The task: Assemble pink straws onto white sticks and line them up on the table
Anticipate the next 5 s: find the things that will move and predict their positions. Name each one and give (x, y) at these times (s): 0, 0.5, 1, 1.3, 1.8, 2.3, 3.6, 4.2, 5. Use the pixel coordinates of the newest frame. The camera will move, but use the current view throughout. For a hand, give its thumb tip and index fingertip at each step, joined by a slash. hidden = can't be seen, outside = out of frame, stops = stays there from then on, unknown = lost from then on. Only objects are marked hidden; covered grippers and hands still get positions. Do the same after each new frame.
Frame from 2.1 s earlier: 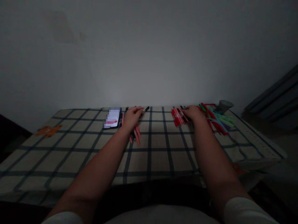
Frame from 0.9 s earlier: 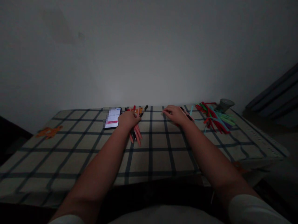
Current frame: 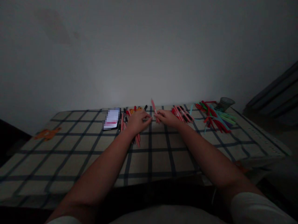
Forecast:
pink pen barrel (straw-like tube): (155, 110) (153, 117) (153, 118) (153, 117) (153, 117) (155, 117) (157, 115) (158, 113) (161, 111)
right hand: (154, 116)/(155, 120) (156, 118)/(155, 119) (155, 120)/(153, 120) (155, 118)/(153, 119) (156, 117)/(155, 117) (155, 119)/(155, 117) (158, 117)/(157, 116) (158, 115)/(157, 114) (161, 109)/(163, 113)

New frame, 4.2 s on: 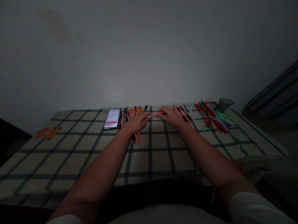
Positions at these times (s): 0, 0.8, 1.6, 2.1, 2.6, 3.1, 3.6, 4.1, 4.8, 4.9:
pink pen barrel (straw-like tube): (158, 113) (161, 111) (163, 107) (163, 108) (161, 117) hidden hidden hidden hidden hidden
thin white stick (pen refill): (150, 116) (151, 114) (152, 112) (148, 111) (153, 122) (151, 118) (150, 115) (152, 115) stops
left hand: (149, 118)/(151, 114) (148, 117)/(148, 116) (149, 116)/(152, 112) (146, 114)/(148, 112) (152, 126)/(149, 125) (152, 120)/(150, 121) (152, 118)/(150, 117) (149, 117)/(148, 119) stops
right hand: (158, 115)/(158, 114) (161, 110)/(163, 113) (163, 105)/(165, 107) (162, 107)/(164, 109) (159, 116)/(163, 118) (153, 122)/(153, 120) (155, 120)/(155, 120) (158, 116)/(158, 116) (157, 117)/(156, 117) (157, 118)/(156, 118)

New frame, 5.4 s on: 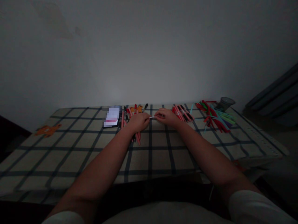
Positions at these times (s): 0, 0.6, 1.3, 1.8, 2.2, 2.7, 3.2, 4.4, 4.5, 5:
pink pen barrel (straw-like tube): hidden hidden (164, 118) (164, 118) (164, 118) (164, 118) hidden (162, 106) (162, 106) (160, 108)
thin white stick (pen refill): (152, 117) (155, 112) (161, 110) (161, 111) (161, 109) (159, 109) (155, 112) (152, 111) stops
left hand: (150, 119)/(151, 120) (152, 116)/(155, 106) (151, 116)/(154, 106) (151, 115)/(152, 106) (149, 113)/(152, 104) (153, 117)/(152, 104) (152, 117)/(153, 106) (148, 114)/(151, 111) stops
right hand: (155, 118)/(155, 118) (157, 111)/(158, 111) (166, 102)/(168, 103) (166, 102)/(167, 104) (167, 100)/(168, 102) (166, 100)/(167, 103) (157, 111)/(157, 111) (163, 104)/(163, 106) (164, 103)/(164, 106) (161, 105)/(162, 107)

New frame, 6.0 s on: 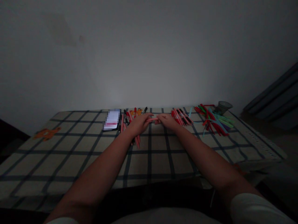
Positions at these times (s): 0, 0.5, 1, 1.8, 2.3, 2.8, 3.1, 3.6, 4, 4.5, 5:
pink pen barrel (straw-like tube): (153, 119) (153, 119) (153, 119) (152, 118) (147, 114) (140, 117) (140, 116) (140, 117) (140, 117) (144, 117) (150, 115)
left hand: (150, 121)/(153, 115) (150, 121)/(152, 116) (150, 120)/(152, 116) (150, 121)/(152, 117) (145, 108)/(146, 105) (122, 106)/(131, 113) (123, 106)/(130, 114) (123, 106)/(130, 114) (124, 106)/(130, 114) (127, 104)/(139, 112) (140, 108)/(141, 110)
right hand: (156, 115)/(158, 122) (156, 115)/(159, 123) (157, 115)/(159, 122) (156, 118)/(160, 122) (155, 115)/(156, 122) (157, 113)/(158, 121) (156, 115)/(157, 122) (156, 116)/(157, 122) (156, 116)/(157, 123) (152, 123)/(152, 126) (157, 117)/(159, 121)

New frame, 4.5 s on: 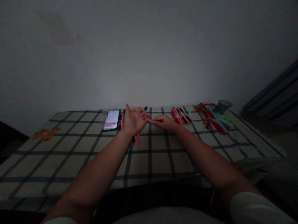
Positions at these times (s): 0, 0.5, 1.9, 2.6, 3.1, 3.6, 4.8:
pink pen barrel (straw-like tube): (144, 116) (150, 114) (185, 109) (185, 115) hidden hidden hidden
left hand: (126, 103)/(139, 112) (139, 108)/(141, 109) (152, 116)/(151, 119) (141, 110)/(141, 113) (136, 113)/(133, 116) (137, 113)/(134, 117) (139, 116)/(135, 115)
right hand: (152, 123)/(152, 125) (157, 116)/(159, 121) (183, 105)/(183, 109) (183, 109)/(183, 110) (173, 109)/(172, 109) (173, 111)/(181, 109) (171, 113)/(180, 108)

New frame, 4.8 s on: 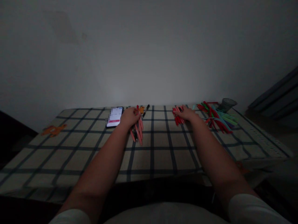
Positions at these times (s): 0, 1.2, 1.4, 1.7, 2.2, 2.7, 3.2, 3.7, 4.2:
pink pen (straw-like tube): (178, 111) (152, 107) (150, 109) (155, 107) (155, 110) (155, 116) stops
left hand: (141, 113)/(138, 112) (151, 110)/(153, 111) (153, 115)/(150, 111) (154, 125)/(152, 116) (149, 118)/(150, 113) (155, 118)/(153, 118) (155, 119)/(154, 119) (155, 119)/(152, 119) (154, 118)/(151, 119)
right hand: (174, 111)/(183, 106) (154, 118)/(153, 120) (158, 113)/(157, 114) (161, 108)/(161, 111) (162, 108)/(163, 114) (158, 114)/(159, 119) (158, 115)/(162, 121) (159, 114)/(161, 120) (158, 115)/(160, 119)

